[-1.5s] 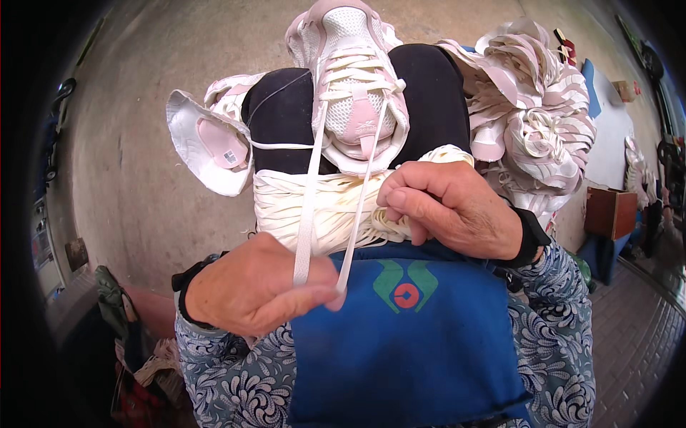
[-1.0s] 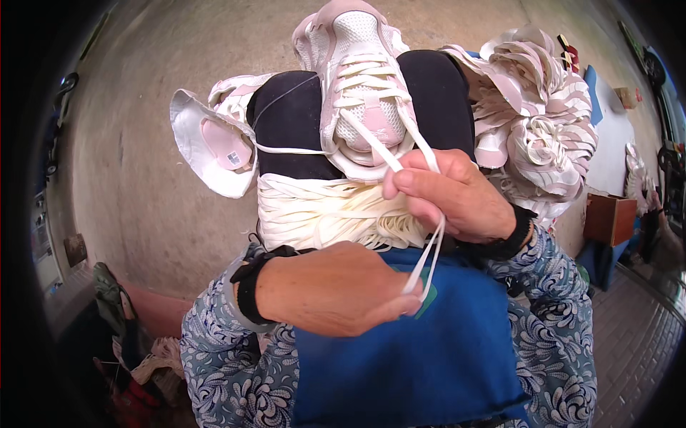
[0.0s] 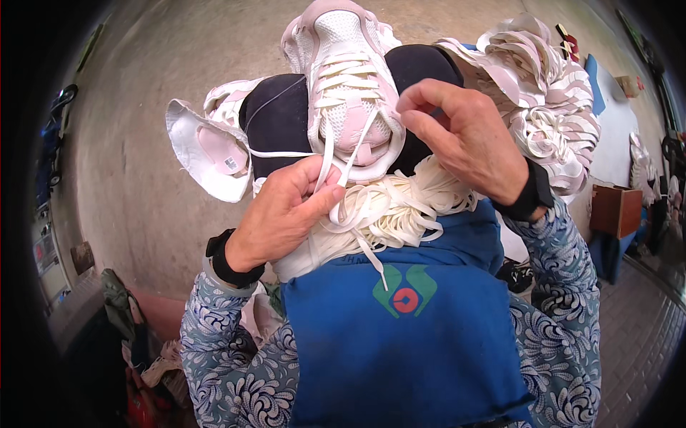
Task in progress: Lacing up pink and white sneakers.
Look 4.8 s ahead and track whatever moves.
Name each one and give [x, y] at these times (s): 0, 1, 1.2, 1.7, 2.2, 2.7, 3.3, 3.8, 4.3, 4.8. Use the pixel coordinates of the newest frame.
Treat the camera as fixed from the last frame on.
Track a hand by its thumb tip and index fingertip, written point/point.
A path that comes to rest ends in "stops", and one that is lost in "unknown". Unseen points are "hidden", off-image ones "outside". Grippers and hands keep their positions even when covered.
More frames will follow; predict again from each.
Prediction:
white flat shoelace: [345, 150] [335, 149] [348, 154] [361, 157] [357, 145] [352, 122] [353, 112] [351, 112] [352, 91] [351, 93]
left hand: [344, 191]/[339, 194] [309, 187]/[304, 202] [317, 214]/[324, 230] [385, 251]/[384, 252] [292, 126]/[295, 123] [330, 109]/[324, 103] [327, 93]/[324, 83] [311, 108]/[313, 97] [313, 63]/[313, 54] [313, 85]/[313, 96]
right hand: [406, 117]/[408, 113] [407, 89]/[412, 92] [400, 160]/[400, 170] [352, 202]/[358, 192] [366, 190]/[374, 184] [396, 107]/[398, 100] [384, 87]/[386, 77] [390, 99]/[391, 94] [388, 65]/[403, 57] [384, 78]/[392, 76]

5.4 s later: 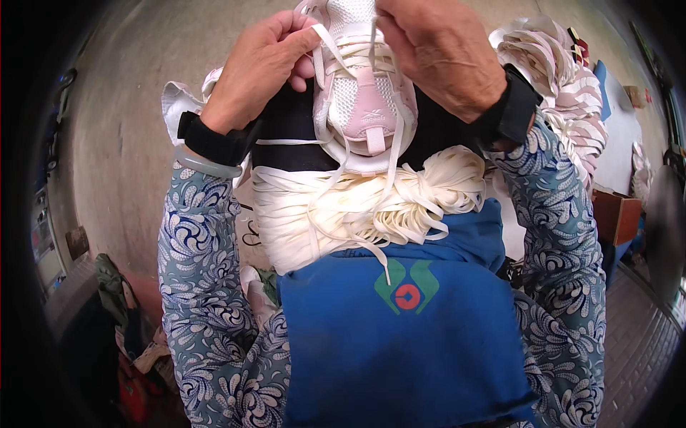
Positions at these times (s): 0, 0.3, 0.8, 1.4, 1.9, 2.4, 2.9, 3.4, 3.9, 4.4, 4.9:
white flat shoelace: [359, 73] [361, 77] [361, 81] [362, 120] [338, 100] [355, 106] [360, 125] [354, 126] [351, 90] [345, 87] [371, 81]
left hand: [321, 27]/[322, 36] [333, 31]/[325, 41] [343, 151]/[330, 154] [365, 174]/[365, 183] [380, 183]/[383, 191] [408, 239]/[392, 229] [390, 243]/[388, 241] [395, 256]/[405, 265] [209, 82]/[234, 97] [194, 74]/[216, 69] [109, 92]/[141, 69]
right hand: [393, 25]/[397, 15] [408, 30]/[402, 26] [405, 190]/[388, 182] [407, 192]/[397, 175] [352, 290]/[327, 270] [378, 159]/[372, 172] [402, 188]/[407, 193] [373, 158]/[350, 171] [457, 83]/[456, 99] [491, 50]/[464, 46] [460, 123]/[455, 131]

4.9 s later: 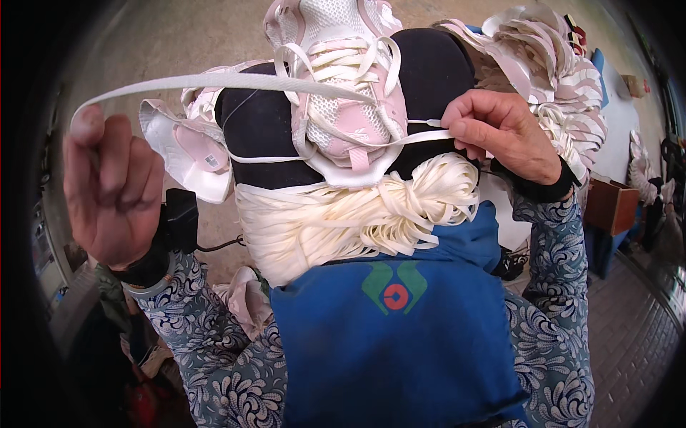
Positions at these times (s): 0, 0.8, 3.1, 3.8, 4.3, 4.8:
white flat shoelace: [348, 96] [337, 88] [341, 84] [337, 83] stops
left hand: [78, 143]/[102, 119] [150, 104]/[177, 84] [352, 119]/[357, 124] [361, 119]/[364, 119] [360, 121]/[362, 125] [364, 123]/[367, 121]
right hand: [452, 127]/[447, 135] [536, 49]/[491, 21] [412, 126]/[412, 116] [409, 119]/[400, 105] [413, 128]/[408, 123] [404, 126]/[402, 119]

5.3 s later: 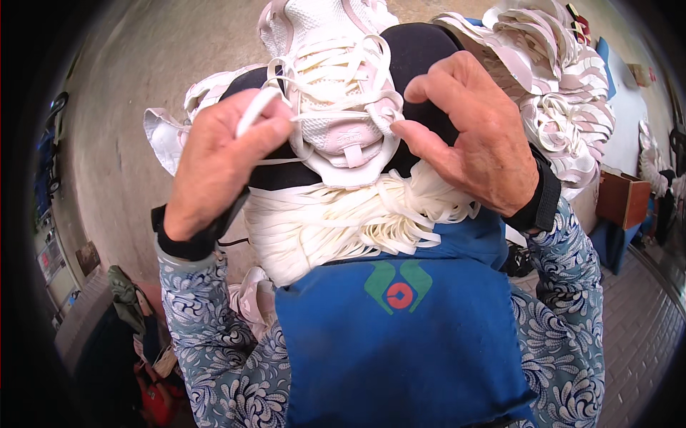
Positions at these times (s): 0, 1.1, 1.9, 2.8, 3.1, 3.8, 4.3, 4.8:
white flat shoelace: [332, 86] [301, 84] [282, 72] [295, 74] [300, 73] [312, 66] [329, 85] [324, 88]
left hand: [286, 121]/[293, 128] [258, 108]/[278, 109] [267, 117]/[269, 111] [295, 124]/[287, 113] [290, 127]/[286, 119] [296, 120]/[288, 93] [279, 96]/[287, 84] [280, 128]/[279, 157]
right hand: [415, 121]/[414, 85] [361, 103]/[344, 51] [330, 132]/[341, 127] [328, 129]/[338, 125] [328, 133]/[335, 124] [323, 135]/[334, 128] [398, 88]/[400, 84] [409, 45]/[418, 34]

